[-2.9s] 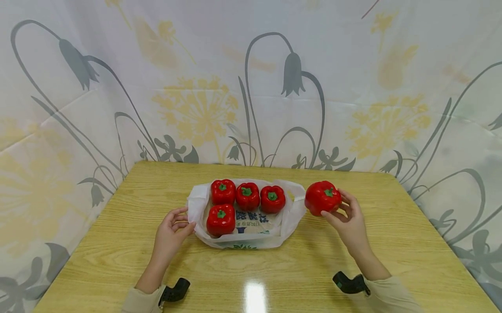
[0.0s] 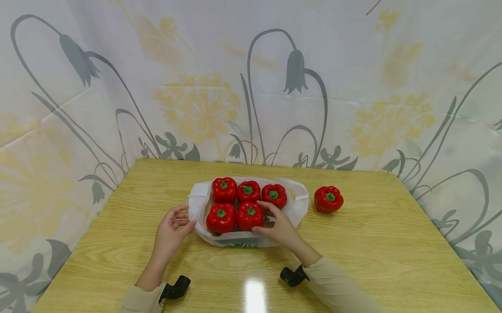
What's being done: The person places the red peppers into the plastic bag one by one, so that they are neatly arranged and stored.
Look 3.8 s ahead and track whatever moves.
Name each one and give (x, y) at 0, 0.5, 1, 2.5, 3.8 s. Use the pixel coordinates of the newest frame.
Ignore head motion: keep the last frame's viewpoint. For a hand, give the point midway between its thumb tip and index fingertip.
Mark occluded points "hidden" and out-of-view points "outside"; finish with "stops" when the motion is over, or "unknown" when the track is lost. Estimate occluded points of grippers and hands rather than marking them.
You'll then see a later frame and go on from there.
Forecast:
right hand: (257, 214) (269, 213) (287, 217) (328, 214) (338, 198)

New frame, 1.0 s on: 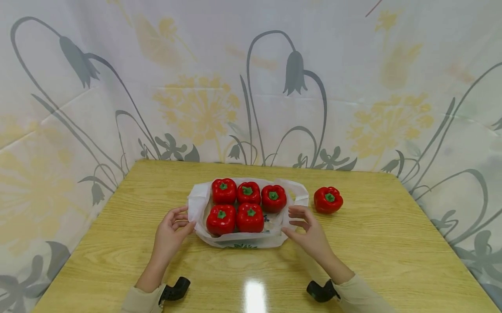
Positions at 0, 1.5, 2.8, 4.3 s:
right hand: (287, 218) (328, 215) (337, 199) (332, 197)

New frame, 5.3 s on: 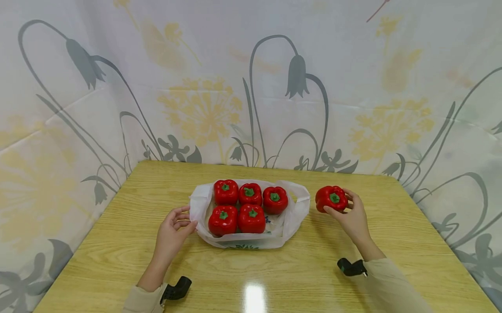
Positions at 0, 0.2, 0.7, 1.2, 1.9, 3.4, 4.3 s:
red bell pepper: (331, 200) (331, 199) (326, 201) (317, 201) (296, 204) (275, 220) hidden
right hand: (336, 196) (335, 196) (331, 197) (323, 198) (300, 201) (278, 218) unknown

